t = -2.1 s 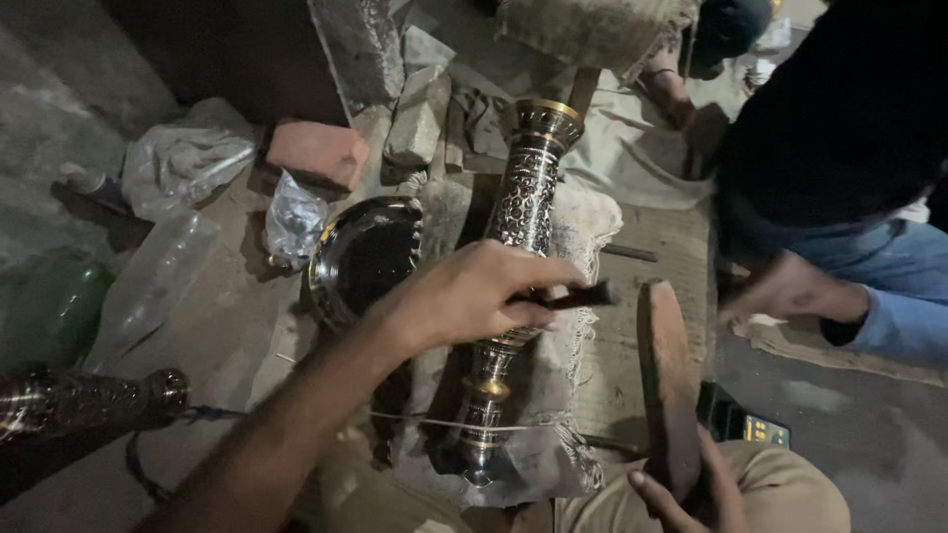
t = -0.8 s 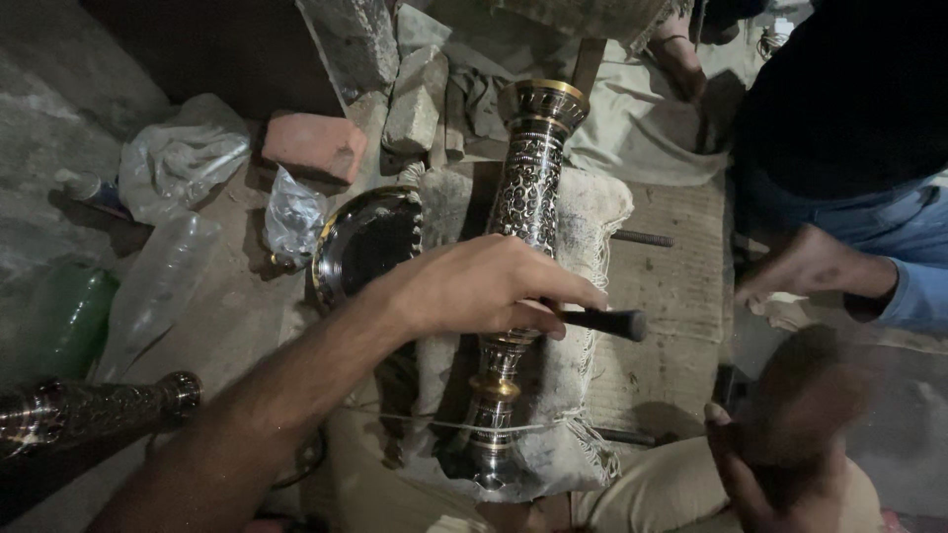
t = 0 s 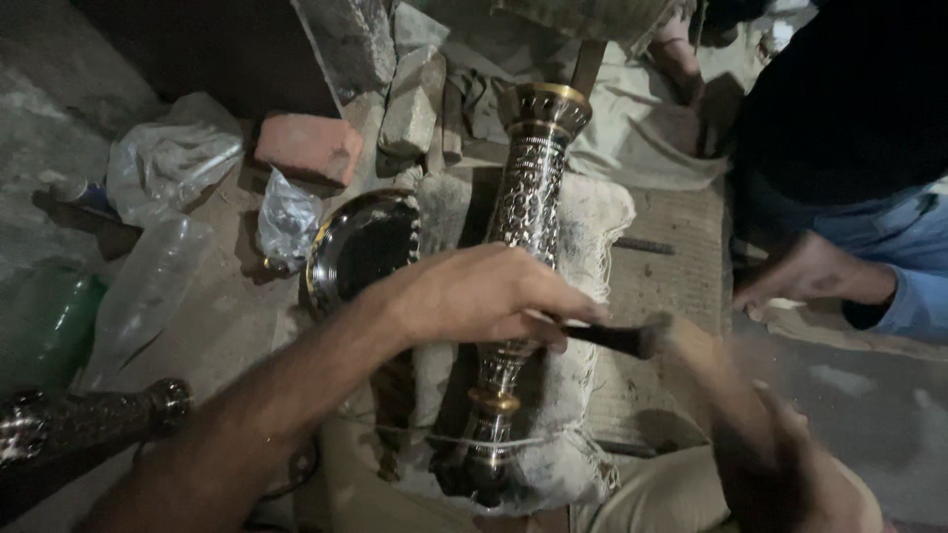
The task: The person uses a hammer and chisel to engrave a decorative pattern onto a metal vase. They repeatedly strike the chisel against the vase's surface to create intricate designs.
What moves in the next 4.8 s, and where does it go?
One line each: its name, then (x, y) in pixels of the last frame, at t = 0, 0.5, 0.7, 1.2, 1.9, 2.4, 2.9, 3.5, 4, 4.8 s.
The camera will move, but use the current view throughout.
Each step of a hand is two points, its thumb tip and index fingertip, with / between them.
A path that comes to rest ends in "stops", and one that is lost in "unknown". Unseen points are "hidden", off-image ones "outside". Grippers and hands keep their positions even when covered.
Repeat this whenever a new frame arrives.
dark metal chisel: (590, 333) (594, 333) (593, 333) (604, 332) (624, 353) (622, 353) (627, 355) (630, 355) (638, 352) (421, 397)
wooden stick mallet: (726, 392) (837, 442) (827, 441) (804, 430) (702, 424) (808, 463) (715, 434) (738, 449) (781, 462) (454, 509)
engraved black and gold metal vase: (517, 278) (517, 278) (517, 278) (517, 278) (517, 278) (517, 278) (517, 278) (517, 278) (517, 278) (523, 298)
left hand: (562, 347)/(608, 335) (561, 348)/(604, 332) (565, 348)/(610, 329) (578, 337)/(617, 328) (598, 371)/(645, 342) (599, 371)/(644, 348) (595, 370)/(635, 346) (601, 370)/(641, 348) (617, 369)/(656, 347) (457, 415)/(422, 383)
right hand: (784, 430)/(775, 397) (791, 422)/(784, 388) (794, 421)/(787, 386) (784, 420)/(781, 384) (737, 454)/(733, 416) (722, 463)/(715, 424) (721, 464)/(713, 424) (725, 469)/(716, 426) (726, 471)/(718, 426) (567, 520)/(540, 486)

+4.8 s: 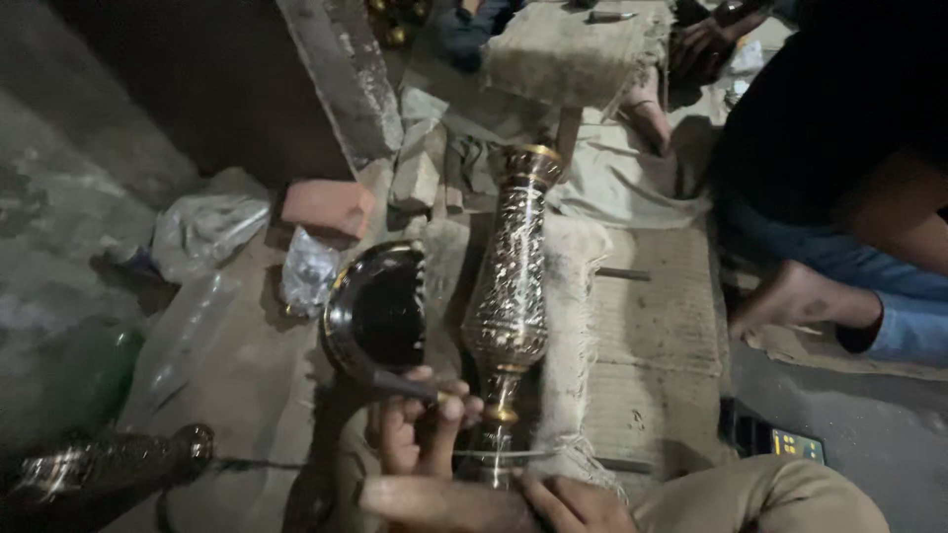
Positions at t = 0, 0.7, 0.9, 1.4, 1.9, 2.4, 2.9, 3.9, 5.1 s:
dark metal chisel: (418, 389) (488, 310) (496, 308) (499, 304) (493, 316) (501, 300) (500, 309) hidden hidden
wooden stick mallet: (452, 505) (634, 328) (624, 317) (659, 231) (596, 289) (620, 249) (601, 273) (627, 299) (621, 307)
left hand: (449, 404)/(419, 379) (509, 332)/(489, 299) (514, 332)/(497, 299) (520, 330)/(506, 295) (518, 328)/(502, 290) (517, 326)/(505, 291) (522, 325)/(508, 295) (522, 332)/(515, 321) (542, 331)/(534, 307)
right hand: (557, 512)/(529, 480) (674, 406)/(686, 334) (705, 366)/(687, 316) (693, 298)/(686, 231) (712, 310)/(664, 231) (697, 310)/(662, 224) (709, 306)/(681, 227) (772, 333)/(731, 257) (733, 330)/(702, 254)

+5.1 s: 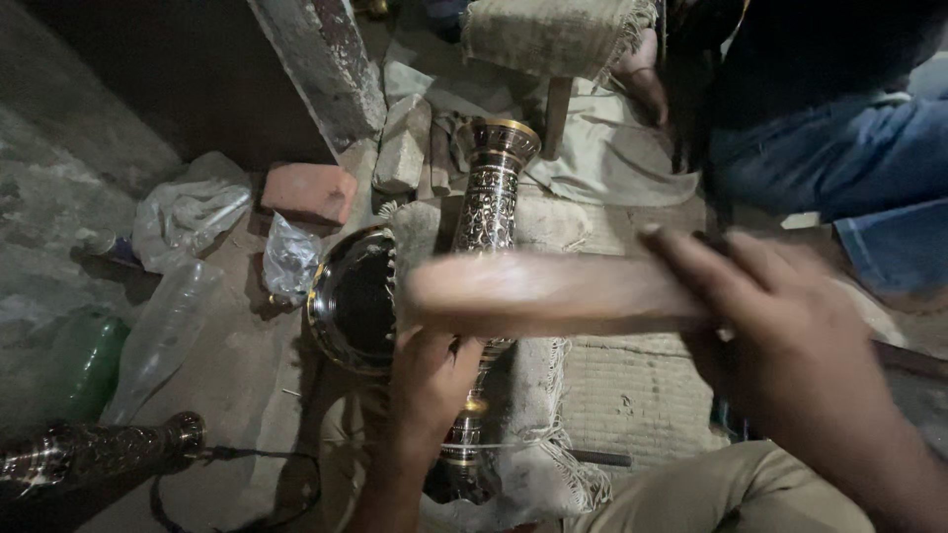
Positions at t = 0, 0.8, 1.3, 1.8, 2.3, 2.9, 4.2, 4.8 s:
dark metal chisel: hidden hidden hidden hidden (355, 394) (390, 312) (464, 335) (464, 335)
wooden stick mallet: (570, 295) (590, 266) (606, 283) (621, 299) (528, 531) (576, 387) (630, 391) (654, 406)
left hand: (488, 320)/(478, 295) (496, 323)/(481, 295) (499, 326)/(487, 291) (494, 336)/(478, 306) (401, 392)/(388, 381) (422, 355)/(402, 312) (449, 351)/(481, 326) (442, 351)/(475, 328)
right hand: (689, 320)/(655, 237) (690, 320)/(663, 219) (725, 313)/(694, 226) (709, 335)/(679, 238) (588, 472)/(583, 450) (556, 485)/(566, 428) (666, 433)/(710, 389) (680, 455)/(714, 400)

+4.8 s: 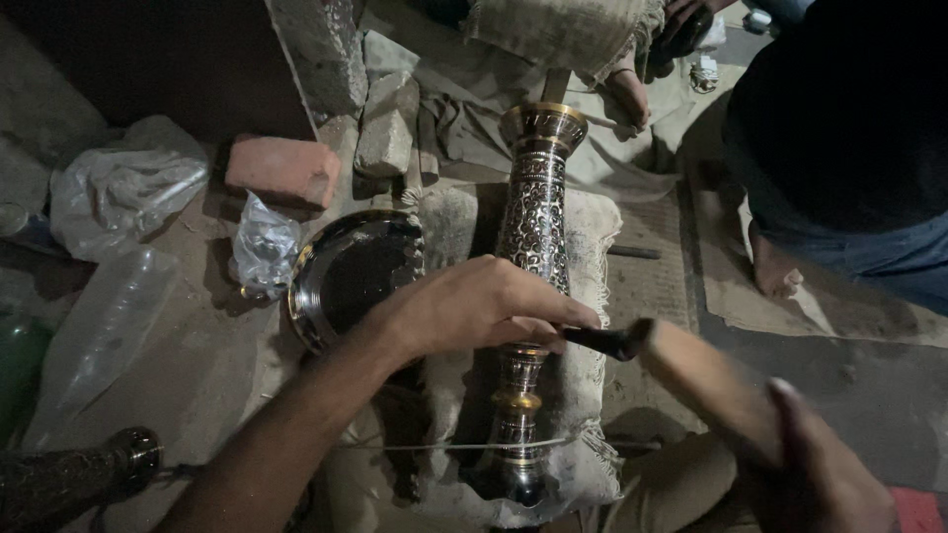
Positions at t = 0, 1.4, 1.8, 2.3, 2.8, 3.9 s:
dark metal chisel: (581, 336) (625, 329) (624, 328) (620, 332) (622, 333) (638, 333)
wooden stick mallet: (718, 397) (659, 383) (750, 384) (713, 388) (812, 437) (762, 423)
left hand: (553, 352)/(596, 328) (604, 343)/(643, 320) (602, 346)/(639, 320) (600, 350)/(639, 325) (601, 346)/(639, 324) (616, 345)/(651, 328)
right hand: (749, 441)/(780, 389) (685, 436)/(703, 373) (718, 444)/(771, 393) (717, 445)/(776, 388) (712, 444)/(775, 397) (770, 419)/(767, 382)

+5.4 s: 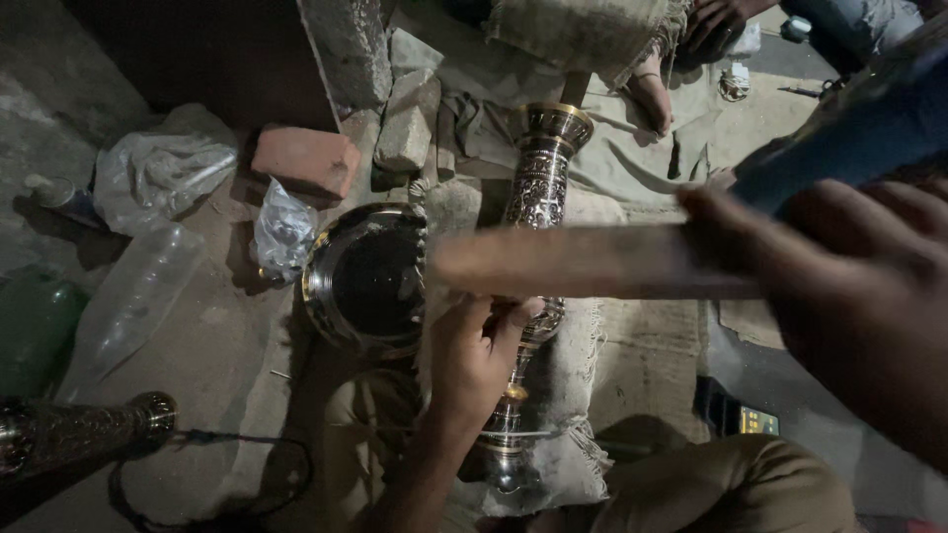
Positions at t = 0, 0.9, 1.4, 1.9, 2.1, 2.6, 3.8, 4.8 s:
dark metal chisel: hidden hidden hidden (520, 303) (541, 310) hidden hidden (447, 384)
wooden stick mallet: (600, 262) (623, 265) (669, 261) (649, 260) (667, 261) (650, 286) (691, 324) (576, 486)
left hand: (537, 309)/(519, 297) (535, 310)/(525, 294) (538, 309)/(526, 300) (553, 308)/(539, 305) (565, 309)/(549, 288) (537, 321)/(528, 300) (546, 323)/(535, 284) (478, 385)/(437, 362)
right hand: (742, 272)/(707, 195) (739, 302)/(705, 200) (782, 271)/(758, 185) (757, 294)/(751, 224) (779, 285)/(742, 223) (793, 285)/(735, 223) (816, 308)/(772, 230) (545, 522)/(526, 484)

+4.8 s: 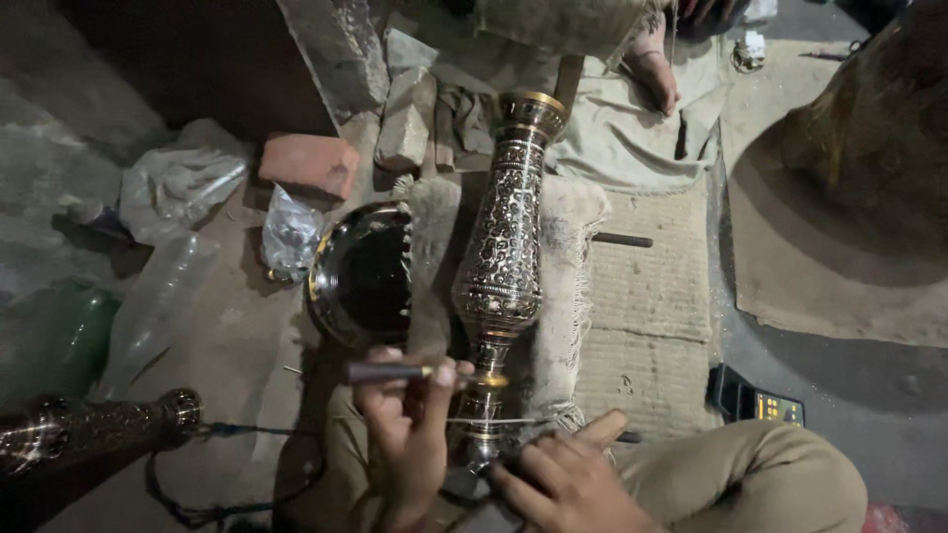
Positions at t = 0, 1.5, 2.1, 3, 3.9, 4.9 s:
dark metal chisel: (415, 372) (512, 291) (523, 293) (532, 288) (553, 298) (554, 301)
wooden stick mallet: (551, 471) (639, 312) (687, 333) (707, 340) (637, 368) (779, 378)
left hand: (444, 372)/(406, 351) (507, 310)/(538, 281) (504, 315)/(535, 288) (509, 307)/(544, 281) (532, 314)/(571, 297) (528, 318)/(571, 294)
right hand: (521, 507)/(500, 469) (686, 370)/(710, 304) (703, 384)/(728, 325) (775, 389)/(767, 344) (665, 421)/(685, 367) (690, 406)/(726, 354)

